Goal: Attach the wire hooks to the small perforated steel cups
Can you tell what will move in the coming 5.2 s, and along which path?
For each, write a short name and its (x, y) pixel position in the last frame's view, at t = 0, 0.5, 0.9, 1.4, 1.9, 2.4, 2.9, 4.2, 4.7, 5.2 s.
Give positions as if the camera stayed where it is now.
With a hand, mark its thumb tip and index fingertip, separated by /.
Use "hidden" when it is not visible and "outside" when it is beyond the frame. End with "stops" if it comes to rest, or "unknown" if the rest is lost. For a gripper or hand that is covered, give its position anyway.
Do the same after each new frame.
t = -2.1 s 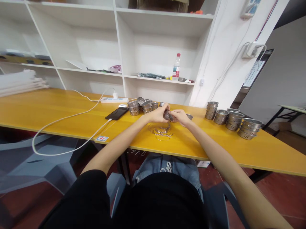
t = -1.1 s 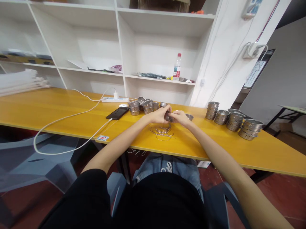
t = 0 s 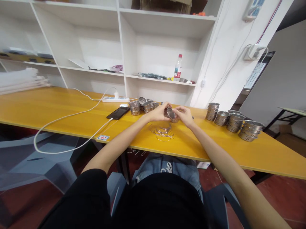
small perforated steel cup: (169, 113) (169, 112) (168, 112) (169, 113) (168, 113) (168, 111) (173, 118) hidden hidden hidden
left hand: (171, 120)/(171, 109) (171, 120)/(174, 106) (171, 120)/(174, 108) (171, 121)/(173, 109) (170, 120)/(173, 108) (170, 118)/(172, 106) (167, 118)/(164, 112) (180, 117)/(179, 120) (180, 117)/(177, 125) (180, 120)/(177, 126)
right hand: (172, 110)/(173, 111) (174, 110)/(171, 109) (172, 113)/(167, 112) (172, 114)/(167, 110) (171, 114)/(166, 111) (169, 114)/(163, 112) (174, 111)/(172, 109) (180, 104)/(174, 105) (176, 106)/(172, 110) (176, 106)/(172, 111)

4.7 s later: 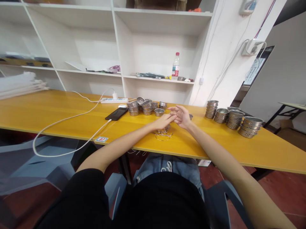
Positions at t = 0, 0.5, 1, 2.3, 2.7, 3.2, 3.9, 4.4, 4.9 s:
left hand: (178, 116)/(176, 124) (178, 118)/(176, 125) (178, 118)/(174, 125) (176, 120)/(173, 126) (175, 120)/(173, 125) (175, 120)/(174, 124) (177, 122)/(174, 126) (174, 119)/(173, 124) (176, 125)/(174, 126)
right hand: (175, 104)/(170, 109) (174, 105)/(170, 110) (173, 106)/(170, 111) (171, 109)/(170, 115) (172, 108)/(171, 115) (172, 107)/(171, 115) (170, 108)/(169, 116) stops

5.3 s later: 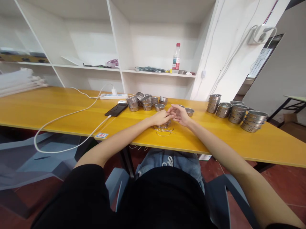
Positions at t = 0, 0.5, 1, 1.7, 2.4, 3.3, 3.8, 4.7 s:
thin wire hook: hidden hidden hidden hidden (166, 123) (173, 106) (173, 106) (168, 109)
left hand: (174, 116)/(172, 120) (172, 117)/(170, 120) (173, 118)/(173, 119) (169, 108)/(166, 113) (167, 107)/(164, 112) (173, 108)/(173, 109) (168, 107)/(169, 108) (168, 109)/(169, 109)
right hand: (170, 105)/(169, 111) (170, 105)/(170, 112) (169, 106)/(170, 113) (172, 102)/(173, 109) (168, 125)/(167, 124) (173, 108)/(176, 107) (177, 107)/(176, 105) (170, 118)/(173, 117)

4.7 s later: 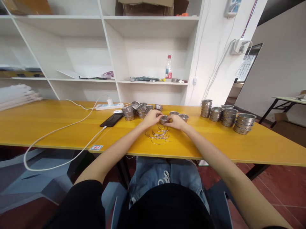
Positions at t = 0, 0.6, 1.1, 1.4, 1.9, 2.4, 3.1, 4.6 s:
thin wire hook: (162, 116) (164, 117) (164, 115) (166, 114) (165, 114) (166, 112) (168, 113) (169, 114)
left hand: (162, 116)/(163, 116) (162, 118)/(162, 119) (163, 116)/(164, 116) (164, 115)/(164, 115) (164, 115)/(164, 117) (168, 118)/(165, 112) (168, 124)/(168, 112) (168, 125)/(168, 112)
right hand: (164, 124)/(167, 123) (162, 125)/(164, 115) (166, 117)/(164, 117) (168, 115)/(166, 116) (167, 114)/(163, 115) (168, 114)/(166, 115) (167, 113)/(170, 112) (167, 114)/(169, 114)

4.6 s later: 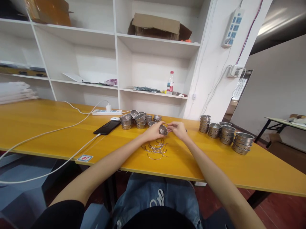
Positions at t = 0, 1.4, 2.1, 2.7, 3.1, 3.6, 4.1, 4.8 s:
right hand: (166, 126)/(167, 127) (167, 127)/(167, 127) (166, 126)/(165, 130) (165, 125)/(167, 132) (165, 127)/(168, 133) (166, 125)/(172, 131) (165, 125)/(169, 129) (160, 129)/(162, 133)

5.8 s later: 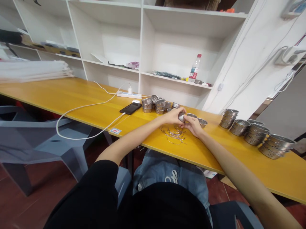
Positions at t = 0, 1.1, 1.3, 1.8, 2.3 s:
right hand: (184, 116)/(183, 120) (184, 116)/(183, 121) (184, 116)/(183, 121) (186, 113)/(187, 116) (187, 111)/(185, 112)

